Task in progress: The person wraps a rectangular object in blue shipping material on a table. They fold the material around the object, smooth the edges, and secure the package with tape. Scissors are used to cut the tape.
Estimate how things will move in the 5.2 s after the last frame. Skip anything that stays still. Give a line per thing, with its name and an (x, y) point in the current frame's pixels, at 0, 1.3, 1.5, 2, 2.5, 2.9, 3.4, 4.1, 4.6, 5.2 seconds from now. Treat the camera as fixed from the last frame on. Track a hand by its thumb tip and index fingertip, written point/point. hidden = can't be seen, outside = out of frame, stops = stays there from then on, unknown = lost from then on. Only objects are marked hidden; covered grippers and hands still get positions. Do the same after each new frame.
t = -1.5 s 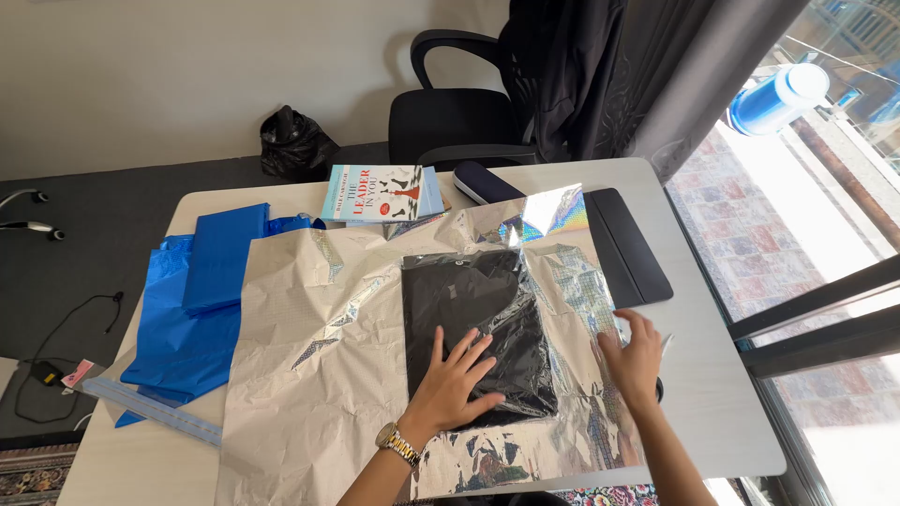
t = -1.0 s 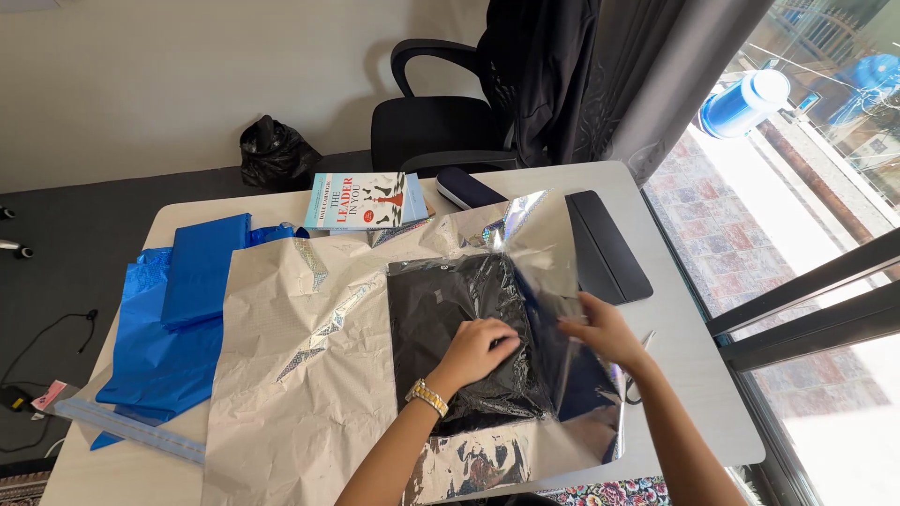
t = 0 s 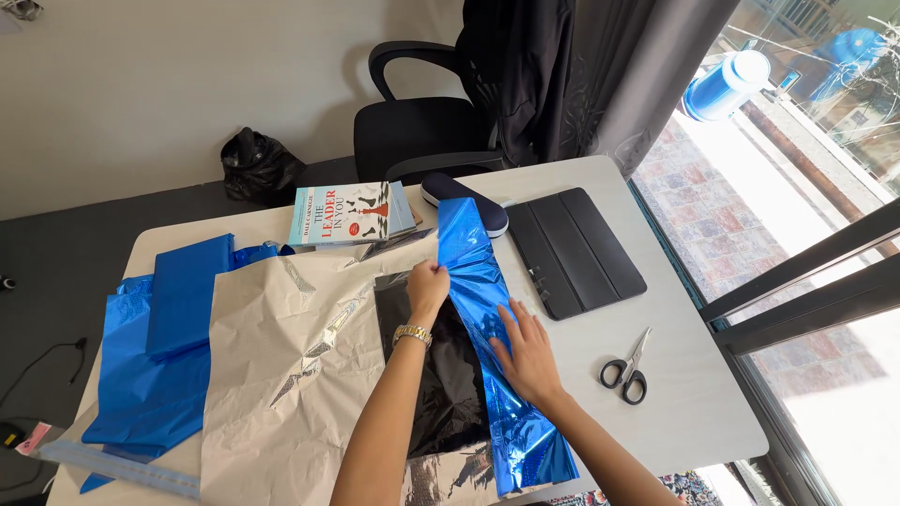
blue and silver foil wrapping sheet: (387, 358) (424, 389) (445, 361) (448, 355) (446, 368) (354, 412) (344, 411) (365, 399) stops
black item in clear plastic bag: (439, 363) (439, 363) (439, 363) (439, 363) (439, 363) (439, 363) (439, 363) (447, 360) (448, 360) (474, 357)
left hand: (443, 268)/(444, 275) (478, 311)/(468, 303) (546, 321)/(532, 312) (544, 336)/(539, 333) (505, 345)/(510, 318) (184, 412)/(162, 388) (274, 374)/(263, 350) (404, 346)/(388, 350) (399, 343)/(393, 345) (423, 352)/(412, 352)
right hand: (494, 341)/(502, 307) (467, 351)/(476, 319) (463, 363)/(464, 326) (462, 376)/(463, 337) (453, 369)/(461, 325) (476, 344)/(477, 315) (457, 366)/(463, 329) (613, 293)/(615, 283) (503, 328)/(510, 295) (538, 329)/(540, 316)

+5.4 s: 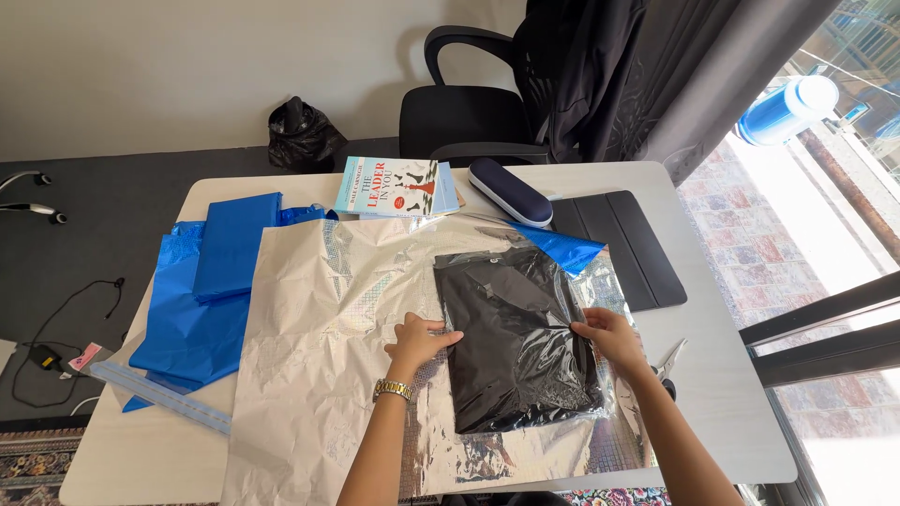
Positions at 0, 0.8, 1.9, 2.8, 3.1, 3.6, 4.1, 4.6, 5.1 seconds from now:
blue and silver foil wrapping sheet: (419, 358) (443, 350) (441, 310) (417, 344) (415, 352) (457, 350) (531, 312) (547, 325) (409, 354)
left hand: (463, 339)/(443, 332) (541, 298)/(537, 309) (513, 237)/(508, 235) (275, 355)/(226, 374) (267, 358)/(249, 380) (460, 306)/(445, 312) (621, 325)/(611, 322) (563, 276)/(561, 274) (218, 363)/(209, 369)
right hand: (575, 326)/(578, 315) (601, 352)/(621, 319) (577, 424)/(559, 369) (522, 341)/(532, 309) (521, 338)/(531, 308) (516, 339)/(528, 311) (533, 362)/(535, 332) (532, 356)/(537, 323) (509, 341)/(519, 312)

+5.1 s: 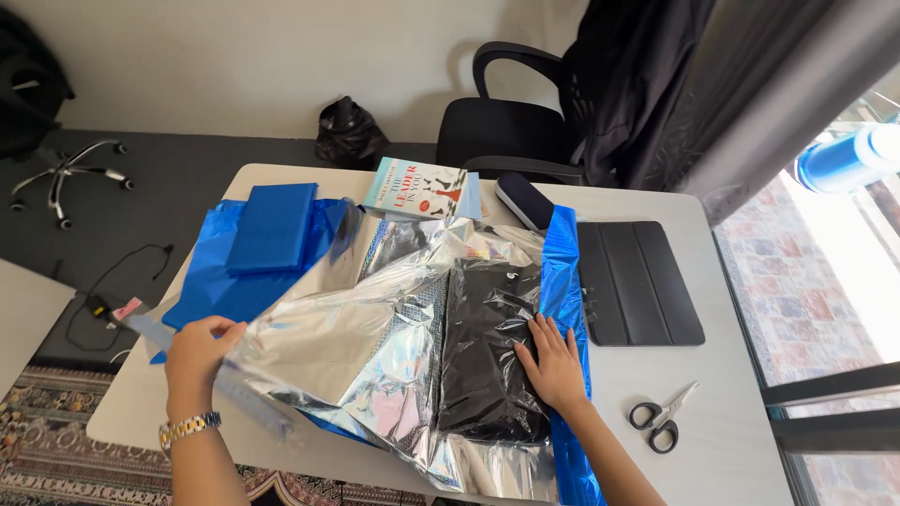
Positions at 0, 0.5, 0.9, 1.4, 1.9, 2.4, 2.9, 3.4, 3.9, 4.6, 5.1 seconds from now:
blue and silver foil wrapping sheet: (419, 344) (412, 342) (421, 331) (425, 324) (423, 324) (424, 329) (425, 328) (431, 328) (430, 328) (431, 333) (431, 340)
tablet in black folio case: (638, 282) (638, 282) (638, 282) (648, 268) (646, 271) (686, 263) stops
piece of clear tape: hidden hidden hidden hidden hidden (642, 310) (640, 291) (638, 286) (637, 289) (587, 299) (582, 306)
left hand: (244, 326)/(236, 331) (504, 308)/(511, 287) (556, 308)/(560, 284) (554, 304)/(556, 276) (554, 305)/(555, 277) (555, 307)/(556, 278) (553, 310)/(553, 280) (550, 310)/(551, 283) (548, 310)/(548, 285) (538, 310)/(540, 289) (534, 359)/(532, 333)
right hand: (519, 348)/(534, 320) (511, 351)/(534, 314) (548, 353)/(539, 343) (615, 319)/(650, 293) (600, 336)/(658, 299) (634, 324)/(690, 287) (641, 315)/(637, 297) (639, 302)/(635, 288) (638, 300)/(637, 299) (572, 325)/(615, 281) (555, 328)/(590, 290)

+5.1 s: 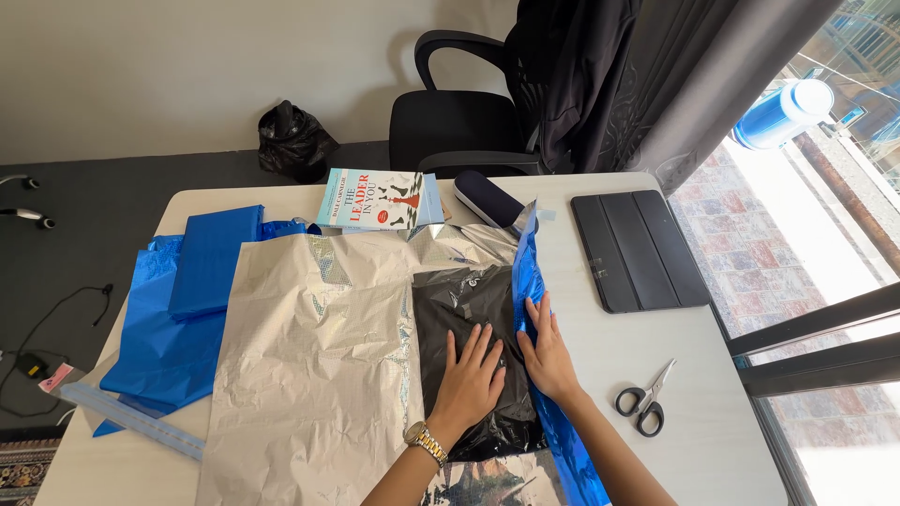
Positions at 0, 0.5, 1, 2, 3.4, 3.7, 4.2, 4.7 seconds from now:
piece of clear tape: (544, 307) (541, 315) (537, 322) (505, 329) (509, 339) (515, 334) (519, 319) (519, 324)
left hand: (502, 369)/(498, 342) (511, 314)/(496, 301) (507, 312)/(494, 308) (499, 324)/(497, 322) (499, 335)/(497, 341) (510, 333)/(499, 330) (515, 333)/(498, 322) (513, 326)/(503, 329)
right hand: (521, 334)/(549, 291) (520, 335)/(552, 294) (546, 325)/(540, 310) (516, 330)/(511, 323) (525, 331)/(529, 324) (532, 327)/(536, 322) (536, 320)/(544, 318) (542, 323)/(548, 322)

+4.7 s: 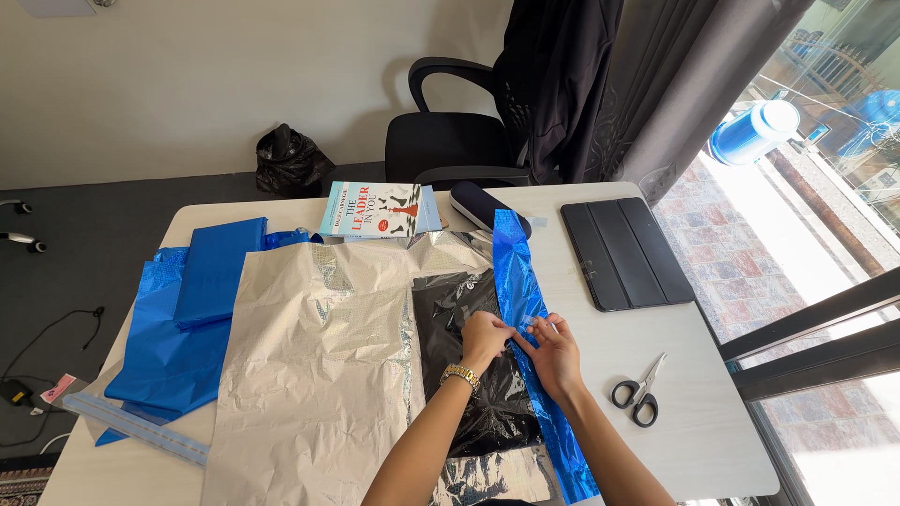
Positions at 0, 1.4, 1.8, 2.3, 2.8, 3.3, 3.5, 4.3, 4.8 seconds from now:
piece of clear tape: (520, 325) (512, 337) (514, 338) (514, 339) (511, 337) (509, 339) (508, 338) (498, 330) hidden
left hand: (514, 326)/(504, 330) (508, 340)/(501, 324) (507, 337)/(504, 328) (506, 341)/(501, 331) (503, 341)/(495, 328) (500, 343)/(494, 331) (501, 343)/(494, 334) (483, 336)/(486, 331) (481, 378)/(470, 338)
right hand: (542, 322)/(548, 321) (525, 331)/(537, 328) (523, 334)/(537, 329) (519, 338)/(537, 330) (530, 329)/(536, 327) (517, 339)/(520, 333) (515, 339)/(520, 334) (491, 344)/(515, 336) (486, 376)/(486, 337)

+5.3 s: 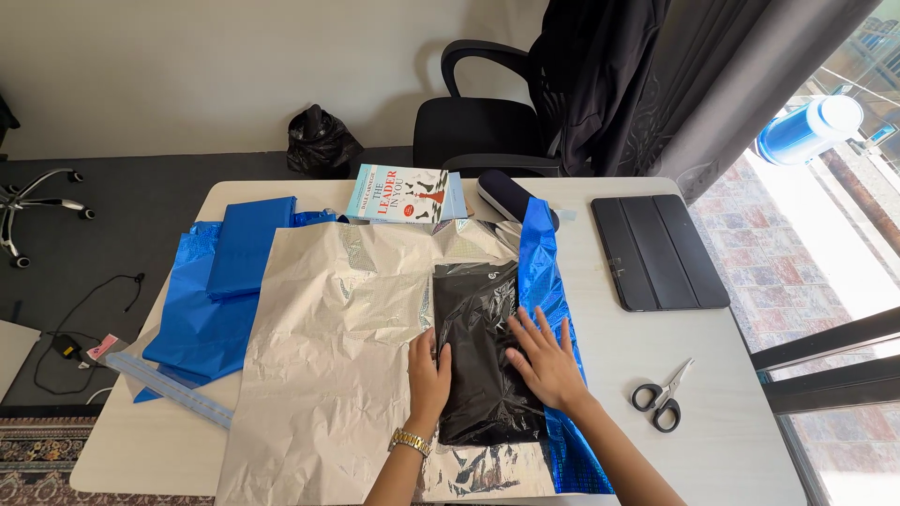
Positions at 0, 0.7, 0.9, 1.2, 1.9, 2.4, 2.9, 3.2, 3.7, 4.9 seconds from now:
blue and silver foil wrapping sheet: (415, 358) (411, 369) (411, 369) (427, 359) (412, 365) (505, 329) (506, 330) (518, 332) (512, 329) (506, 303)
left hand: (448, 344)/(435, 327) (408, 364)/(400, 345) (322, 378)/(313, 368) (290, 375)/(258, 384) (376, 322)/(380, 318) (603, 324)/(588, 323) (616, 340)/(610, 339) (452, 280)/(446, 275) (433, 278)/(428, 275) (433, 240)/(426, 235)
right hand: (509, 353)/(513, 317) (463, 371)/(467, 329) (452, 371)/(453, 333) (428, 386)/(421, 359) (480, 333)/(483, 308) (569, 310)/(561, 307) (605, 317)/(591, 318) (615, 339)/(608, 332) (492, 266)/(489, 255) (420, 338)/(424, 298)

